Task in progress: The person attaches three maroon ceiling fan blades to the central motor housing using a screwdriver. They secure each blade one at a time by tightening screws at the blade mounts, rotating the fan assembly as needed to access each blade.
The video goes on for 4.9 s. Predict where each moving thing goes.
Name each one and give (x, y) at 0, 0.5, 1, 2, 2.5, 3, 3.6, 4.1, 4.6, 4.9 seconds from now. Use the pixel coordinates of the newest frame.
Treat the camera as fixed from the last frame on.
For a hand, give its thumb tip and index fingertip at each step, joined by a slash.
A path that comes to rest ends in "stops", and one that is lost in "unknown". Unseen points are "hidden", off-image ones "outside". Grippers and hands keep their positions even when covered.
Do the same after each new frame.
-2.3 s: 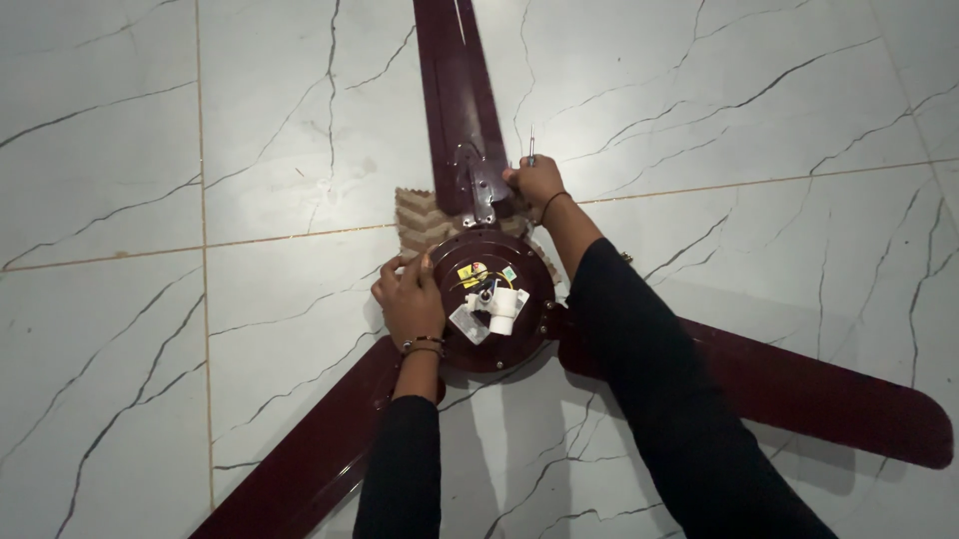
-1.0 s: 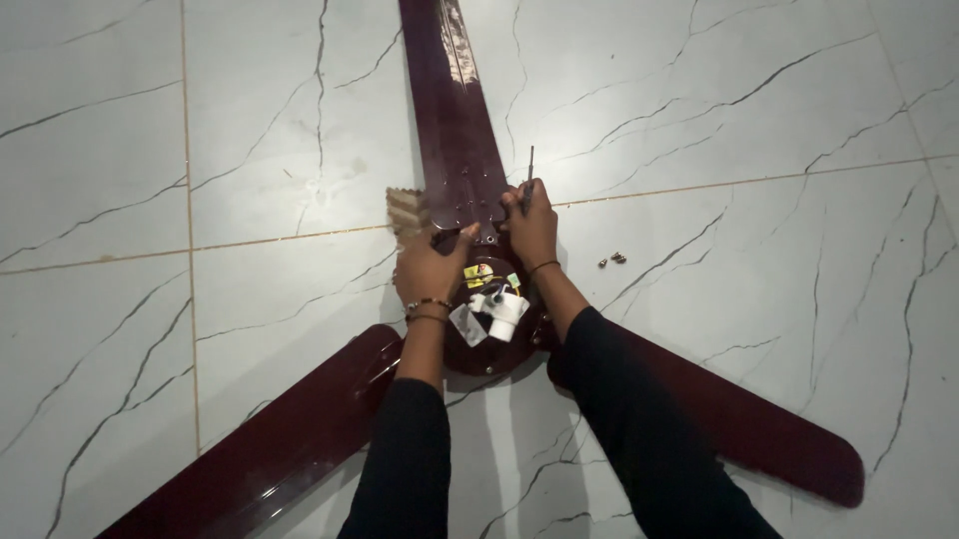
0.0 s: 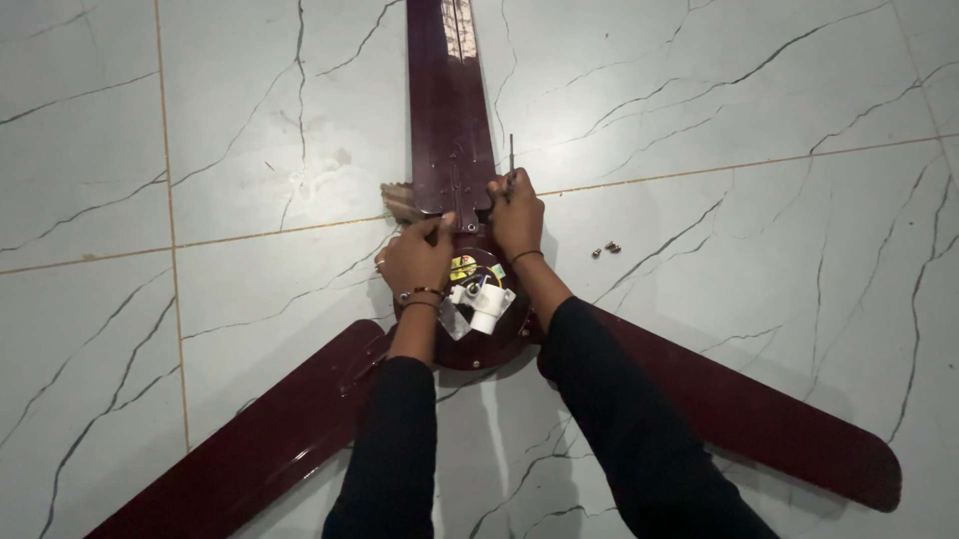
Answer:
small screwdriver: (511, 168) (513, 169) (520, 172) (606, 228) (519, 186) (489, 181) (481, 190) (471, 207) (520, 208) (508, 216)
small metal screw: (608, 247) (608, 247) (608, 247) (579, 232) (484, 228) (479, 229) hidden hidden (485, 229) (485, 229)
left hand: (460, 218)/(439, 225) (460, 220)/(450, 203) (469, 222)/(455, 211) stops
right hand: (492, 183)/(505, 192) (495, 183)/(506, 194) (502, 183)/(516, 192) (579, 231)/(607, 223) (491, 227)/(513, 210) (485, 229)/(502, 212) (480, 226)/(493, 204) (473, 223)/(484, 214) (529, 219)/(523, 211) (523, 228)/(513, 227)

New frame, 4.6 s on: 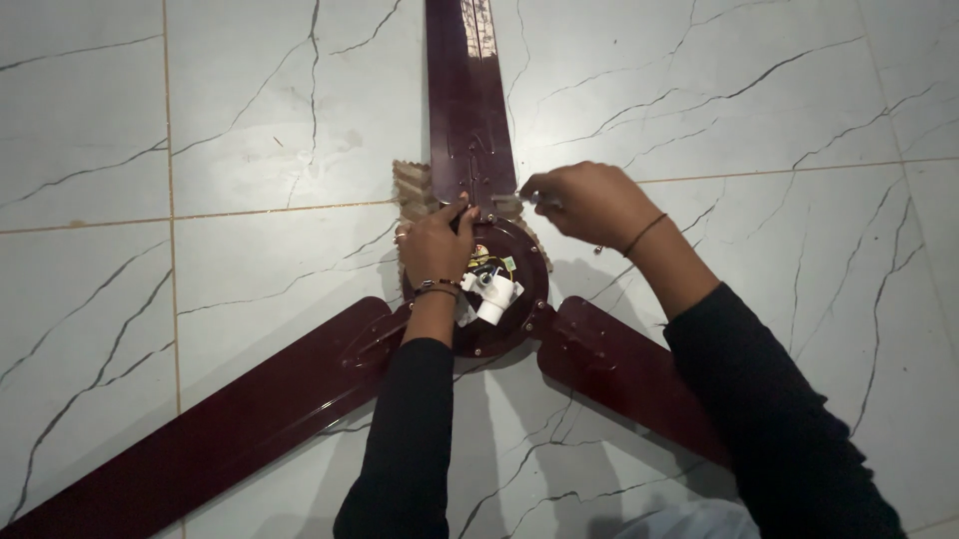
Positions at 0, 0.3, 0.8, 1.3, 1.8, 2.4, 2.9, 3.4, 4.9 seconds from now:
maroon fan blade: (468, 88) (463, 88) (463, 85) (467, 69) (454, 71) (446, 73) stops
small screwdriver: (532, 199) (519, 206) (511, 207) (499, 207) (493, 197) (493, 205) hidden hidden hidden
left hand: (475, 210)/(462, 206) (475, 210)/(462, 206) (477, 211)/(464, 207) (460, 219)/(463, 208) (502, 260)/(460, 209) (488, 240)/(469, 214) stops
right hand: (541, 210)/(534, 202) (534, 218)/(522, 217) (517, 223)/(512, 213) (507, 235)/(516, 225) (495, 216)/(502, 205) (510, 213)/(498, 207) (488, 217)/(495, 209) (491, 227)/(498, 209) (501, 216)/(501, 206)

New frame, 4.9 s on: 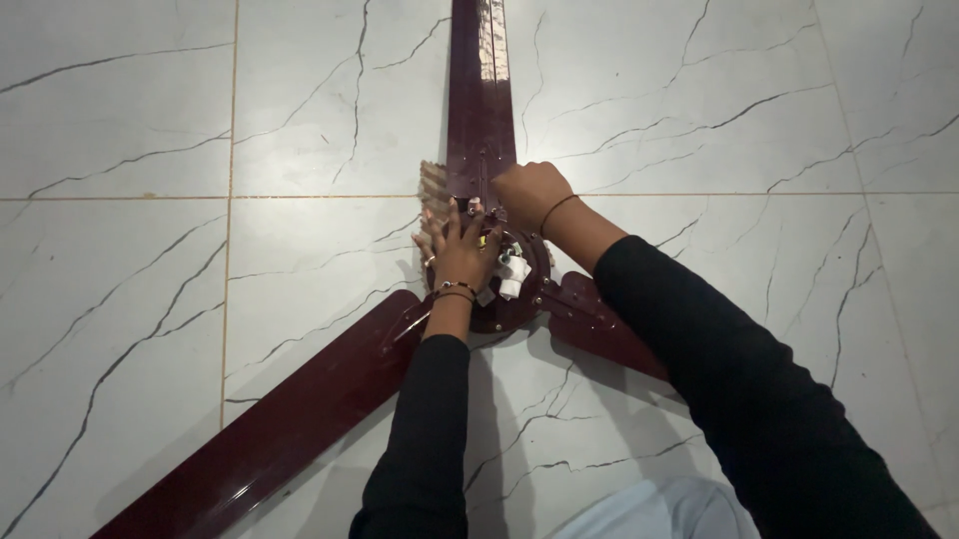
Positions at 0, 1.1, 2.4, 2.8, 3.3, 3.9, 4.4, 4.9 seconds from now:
right hand: (513, 210)/(513, 201) (499, 198)/(520, 200) (502, 220)/(517, 217) (501, 219)/(506, 210) (493, 214)/(504, 206) (486, 218)/(497, 213) (498, 209)/(498, 197) (484, 198)/(484, 192)

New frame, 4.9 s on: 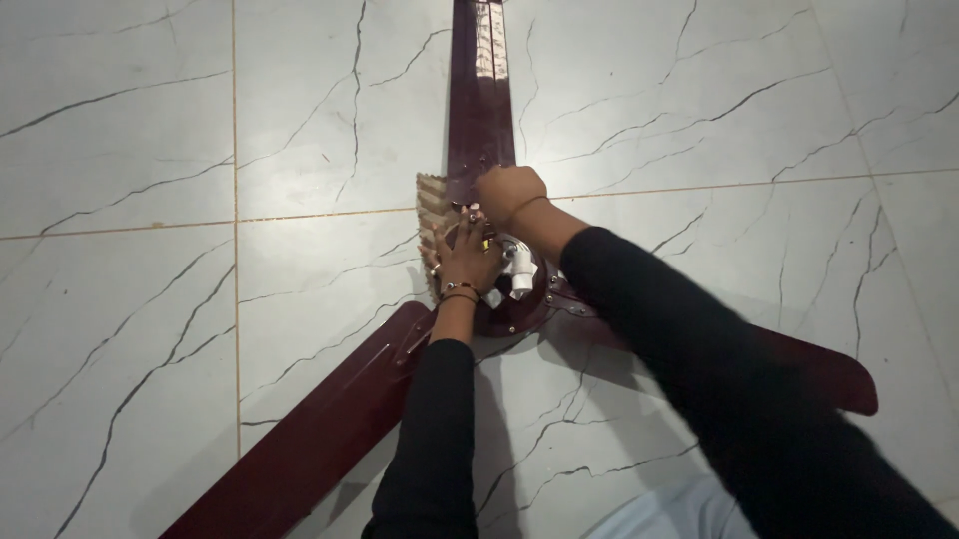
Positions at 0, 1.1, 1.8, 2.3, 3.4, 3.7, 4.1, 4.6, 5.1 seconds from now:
maroon fan blade: (481, 90) (493, 82) (502, 83) (507, 82) (496, 73) (451, 77) (465, 73) (449, 71) (452, 72)
small screwdriver: hidden hidden hidden (584, 237) (553, 256) stops
left hand: (501, 248)/(482, 217) (494, 236)/(479, 215) (493, 239)/(477, 212) (495, 235)/(476, 211) (447, 182)/(435, 185) (439, 194)/(427, 199) (439, 192)/(429, 189) (437, 188)/(425, 189) (437, 192)/(420, 182)
right hand: (490, 206)/(491, 200) (500, 207)/(512, 205) (496, 224)/(505, 216) (578, 230)/(585, 239) (556, 270)/(560, 270) stops

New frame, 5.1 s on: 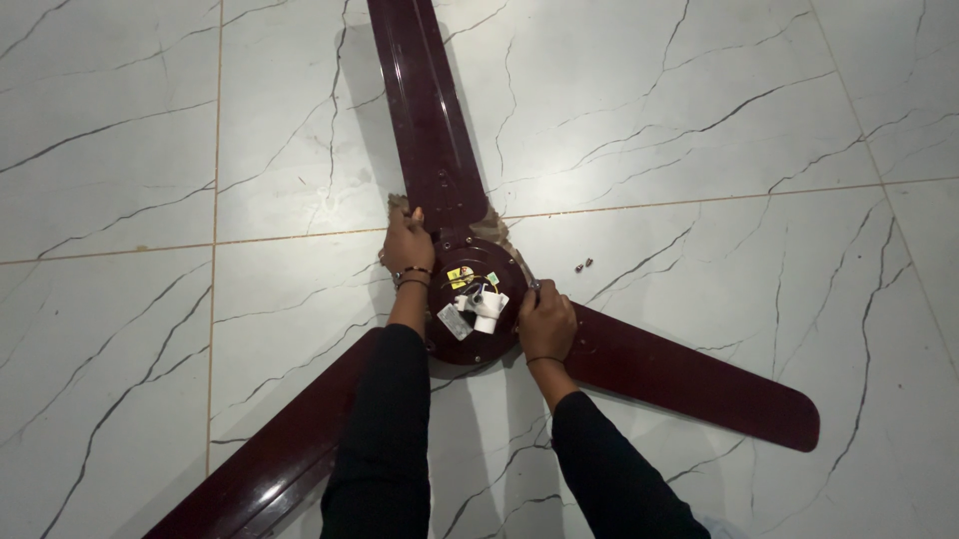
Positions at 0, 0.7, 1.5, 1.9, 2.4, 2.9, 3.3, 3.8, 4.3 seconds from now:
small screwdriver: (529, 277) (530, 279) (511, 258) (496, 247) (489, 239) (452, 222) (454, 224) (458, 227) (461, 230)
left hand: (417, 215)/(401, 205) (415, 213)/(396, 195) (461, 252)/(452, 234) (466, 250)/(448, 230) (464, 249)/(450, 231) stops
right hand: (532, 289)/(538, 292) (533, 292)/(537, 296) (513, 265)/(516, 252) (497, 255)/(501, 245) (483, 249)/(488, 237) (458, 238)/(465, 230) (467, 225)/(481, 218) (491, 256)/(501, 242) (475, 248)/(487, 239)

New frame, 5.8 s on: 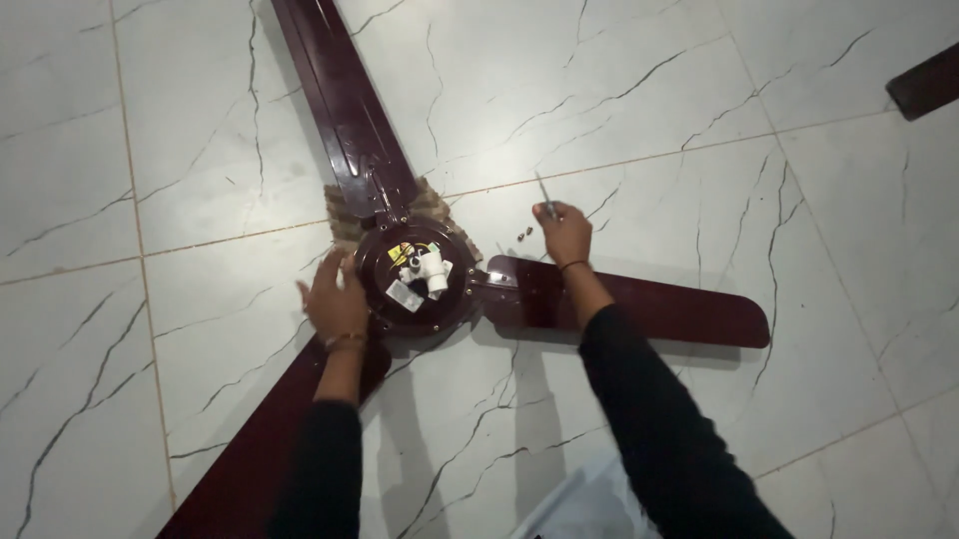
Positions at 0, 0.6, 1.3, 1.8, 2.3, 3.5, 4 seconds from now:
maroon fan blade: (343, 99) (342, 106) (330, 102) (328, 105) stops
small screwdriver: (548, 204) (541, 209) (381, 208) (370, 225) (402, 167) (398, 209) (360, 222)
small metal screw: (529, 229) (543, 223) (387, 224) (380, 232) (380, 227) (380, 227) hidden
left hand: (350, 259)/(343, 248) (362, 261)/(349, 251) (384, 263)/(374, 237) stops
right hand: (533, 208)/(539, 211) (543, 220)/(544, 216) (392, 222)/(383, 213) (387, 225)/(385, 222) (405, 202)/(405, 166) (412, 227)/(398, 215) (374, 240)/(370, 209)

